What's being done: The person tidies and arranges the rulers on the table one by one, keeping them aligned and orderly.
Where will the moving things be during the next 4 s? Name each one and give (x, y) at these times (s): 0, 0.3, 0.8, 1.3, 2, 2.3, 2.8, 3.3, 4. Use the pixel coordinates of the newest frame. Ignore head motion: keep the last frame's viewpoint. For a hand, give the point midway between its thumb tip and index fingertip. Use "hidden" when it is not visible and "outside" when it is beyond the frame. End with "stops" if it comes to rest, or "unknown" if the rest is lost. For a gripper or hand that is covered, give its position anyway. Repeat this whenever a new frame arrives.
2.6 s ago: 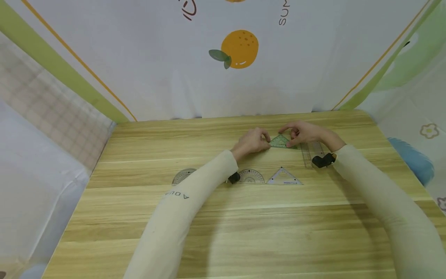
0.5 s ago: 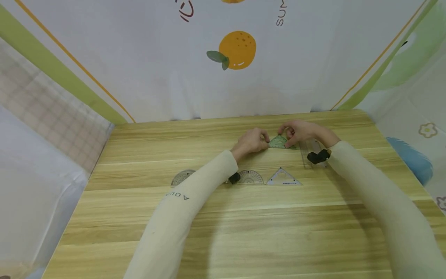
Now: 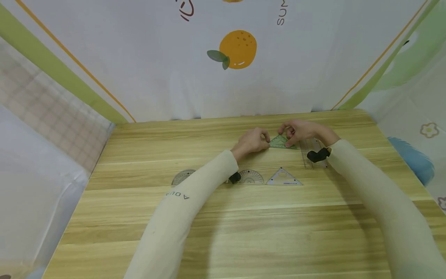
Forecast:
right hand: (280, 140) (280, 140) (280, 140) (280, 140) (283, 143) (285, 144) (288, 143) stops

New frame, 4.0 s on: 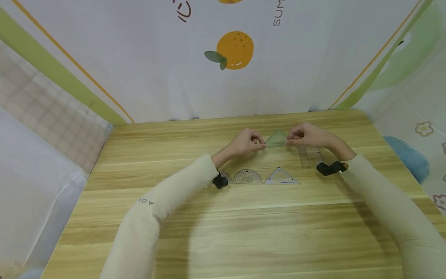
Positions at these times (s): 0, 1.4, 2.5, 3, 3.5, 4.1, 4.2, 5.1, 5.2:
green transparent set square: (277, 139) (273, 146) (279, 149) (286, 151) (286, 154) (283, 159) stops
left hand: (261, 147) (256, 154) (263, 159) (269, 159) (269, 163) (267, 167) (267, 167) stops
right hand: (286, 144) (285, 150) (292, 153) (299, 154) (299, 159) (296, 164) stops

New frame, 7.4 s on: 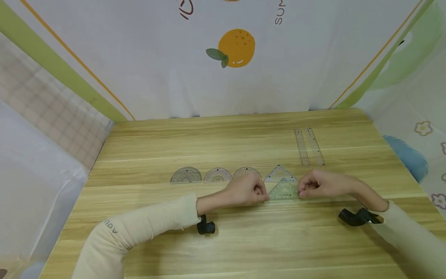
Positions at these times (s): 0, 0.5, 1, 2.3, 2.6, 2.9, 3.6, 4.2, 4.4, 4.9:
left hand: (264, 200) (264, 201) (262, 204) (265, 206) (264, 205) (263, 203) (270, 179) (275, 171) (279, 169) (289, 161)
right hand: (301, 198) (303, 200) (301, 203) (304, 204) (304, 203) (303, 199) (304, 177) (306, 163) (306, 160) (305, 152)

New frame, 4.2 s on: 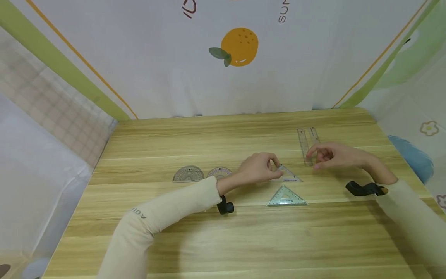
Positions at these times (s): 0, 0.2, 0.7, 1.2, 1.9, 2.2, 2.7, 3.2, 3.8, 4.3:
left hand: (278, 171) (282, 169) (291, 161) (297, 153) (300, 149) (301, 150) (301, 151) (301, 151) (302, 155) (303, 161)
right hand: (309, 163) (309, 160) (308, 152) (306, 142) (302, 136) (302, 136) (301, 135) (301, 135) (304, 124) (306, 122)

